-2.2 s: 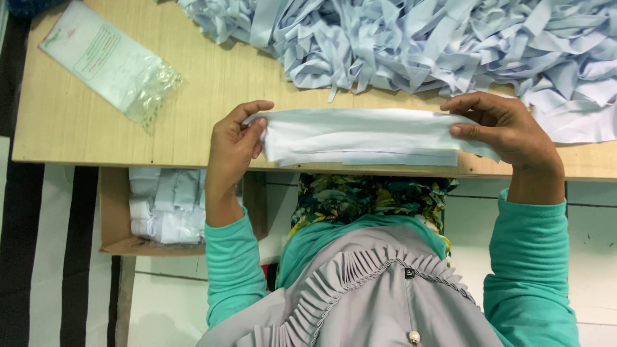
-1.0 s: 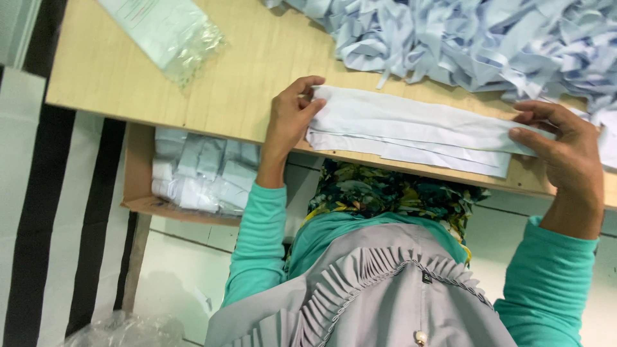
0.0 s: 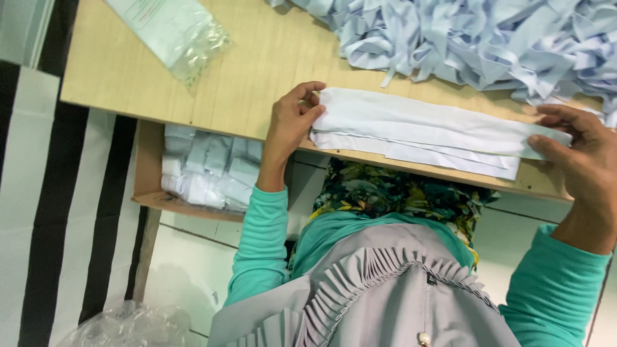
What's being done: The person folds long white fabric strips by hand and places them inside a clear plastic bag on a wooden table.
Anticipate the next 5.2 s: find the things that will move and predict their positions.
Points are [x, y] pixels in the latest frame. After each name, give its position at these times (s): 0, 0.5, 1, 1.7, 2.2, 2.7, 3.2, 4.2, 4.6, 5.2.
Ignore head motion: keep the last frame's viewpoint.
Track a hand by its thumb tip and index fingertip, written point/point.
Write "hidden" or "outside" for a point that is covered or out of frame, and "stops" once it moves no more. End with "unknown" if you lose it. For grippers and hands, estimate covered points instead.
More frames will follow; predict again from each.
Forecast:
left hand: [321, 107]/[325, 89] [321, 114]/[322, 92] [316, 121]/[323, 98] [314, 120]/[317, 95] [312, 120]/[318, 95] [313, 119]/[318, 94] [311, 119]/[316, 94] [498, 180]/[511, 149] [473, 148]/[489, 138] [468, 150]/[490, 140]
right hand: [529, 139]/[542, 110] [537, 138]/[548, 109] [540, 132]/[548, 110] [540, 133]/[548, 110] [537, 132]/[547, 112] [536, 136]/[541, 113] [530, 141]/[538, 113] [535, 137]/[572, 94] [518, 144]/[543, 101] [518, 144]/[538, 128]

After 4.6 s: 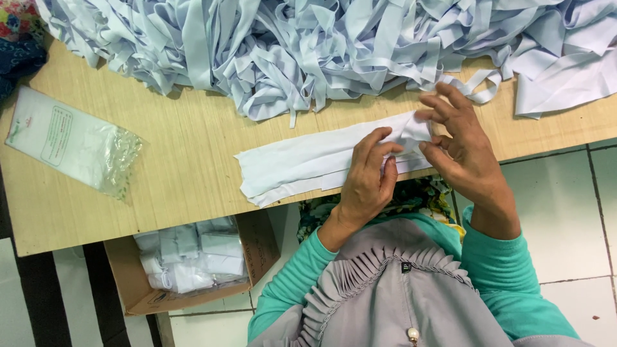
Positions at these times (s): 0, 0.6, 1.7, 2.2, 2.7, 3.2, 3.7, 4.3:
stack of white fabric strips: [335, 160] [337, 157] [327, 160] [323, 162] [324, 162] [321, 166] [308, 171] [307, 171]
left hand: [391, 159]/[398, 147] [390, 159]/[403, 144] [379, 148]/[378, 118] [381, 149]/[369, 118] [379, 151]/[376, 122] [368, 166]/[362, 137] [357, 164]/[339, 127] [351, 161]/[345, 125]
right hand: [423, 144]/[423, 100] [431, 135]/[440, 115] [403, 150]/[400, 121] [396, 166]/[391, 136] [392, 159]/[414, 151] [391, 162]/[406, 163] [361, 190]/[362, 175] [373, 184]/[364, 181]

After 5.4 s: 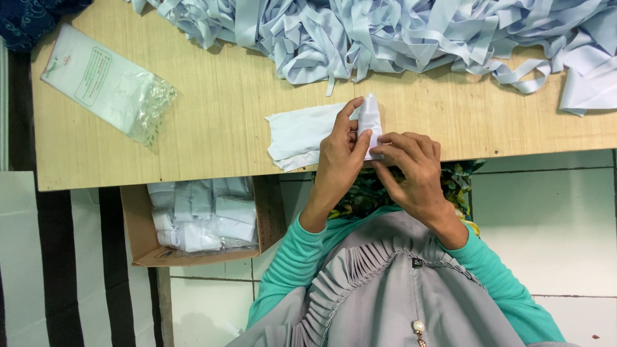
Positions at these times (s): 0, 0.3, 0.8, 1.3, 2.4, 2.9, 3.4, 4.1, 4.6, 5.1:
left hand: [367, 133]/[357, 100] [364, 133]/[355, 99] [361, 143]/[367, 125] [388, 157]/[368, 140] [381, 173]/[365, 150] [328, 159]/[326, 150] [365, 168]/[357, 154] [378, 172]/[352, 155] [355, 169]/[348, 155] [329, 160]/[319, 142]
right hand: [374, 158]/[372, 149] [378, 156]/[371, 153] [390, 121]/[377, 123] [370, 131]/[355, 128] [385, 163]/[369, 151] [387, 144]/[378, 150] [372, 137]/[359, 140] [372, 122]/[349, 126] [374, 138]/[353, 143] [339, 133]/[333, 126]

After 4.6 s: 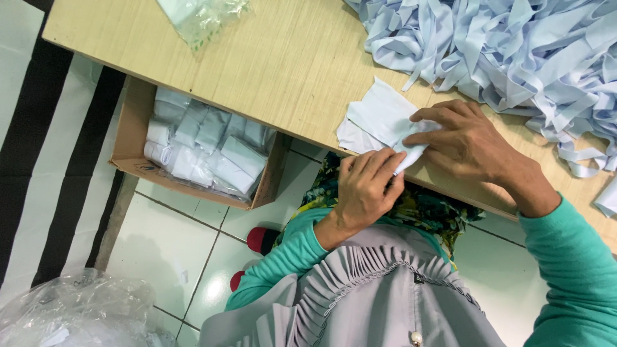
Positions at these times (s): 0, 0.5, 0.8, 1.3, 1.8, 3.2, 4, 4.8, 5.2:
stack of white fabric strips: [388, 125] [382, 127] [379, 124] [378, 120] [373, 130] [359, 130] [350, 132] stops
left hand: [401, 170]/[403, 153] [377, 150]/[380, 128] [389, 157]/[384, 139] [385, 152]/[380, 138] [376, 155]/[373, 139] [377, 156]/[367, 124] [306, 127]/[302, 105] [209, 63]/[189, 44] [212, 66]/[193, 45]
right hand: [429, 149]/[407, 145] [399, 129]/[392, 120] [391, 127]/[386, 112] [412, 137]/[394, 125] [396, 133]/[386, 130] [370, 152]/[366, 114] [348, 118]/[341, 94] [219, 40]/[214, 27] [232, 39]/[235, 38]

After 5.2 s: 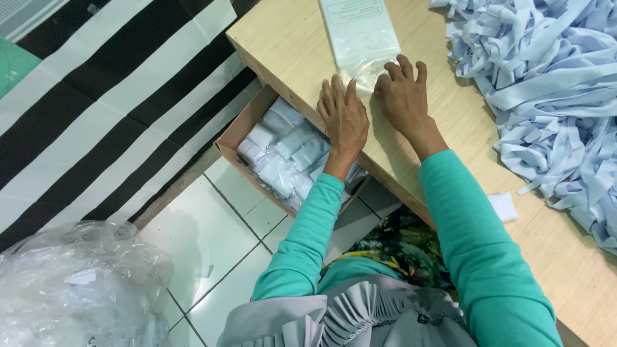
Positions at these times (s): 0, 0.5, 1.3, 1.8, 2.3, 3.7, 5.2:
clear plastic bag: hidden [370, 59] [393, 102] [416, 144] [416, 155] [436, 129] [420, 121]
left hand: [357, 102]/[353, 80] [376, 96]/[365, 85] [386, 101]/[377, 93] [410, 161]/[415, 147] [385, 162]/[392, 154] [477, 150]/[486, 126] [483, 155]/[462, 130]
right hand: [381, 87]/[383, 88] [384, 91]/[389, 95] [392, 140]/[399, 136] [456, 150]/[451, 144] [466, 149]/[478, 128] [497, 142]/[503, 122] [475, 157]/[505, 105]

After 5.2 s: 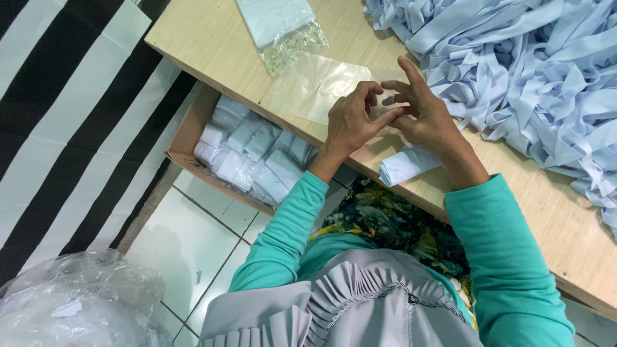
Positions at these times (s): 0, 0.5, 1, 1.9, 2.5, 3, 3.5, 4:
stack of white fabric strips: [412, 164] [412, 164] [412, 164] [411, 167] [433, 113] [409, 109] [403, 106] [371, 89]
left hand: [400, 112]/[376, 92] [397, 109]/[370, 98] [380, 104]/[375, 101] [381, 105]/[378, 103] [384, 106]/[379, 106] [390, 107]/[383, 105] stops
right hand: [392, 117]/[401, 60] [389, 124]/[391, 63] [398, 111]/[397, 58] [417, 169]/[414, 161] [433, 119]/[434, 108] [403, 113]/[410, 101] [435, 102]/[433, 81] [411, 114]/[405, 105]

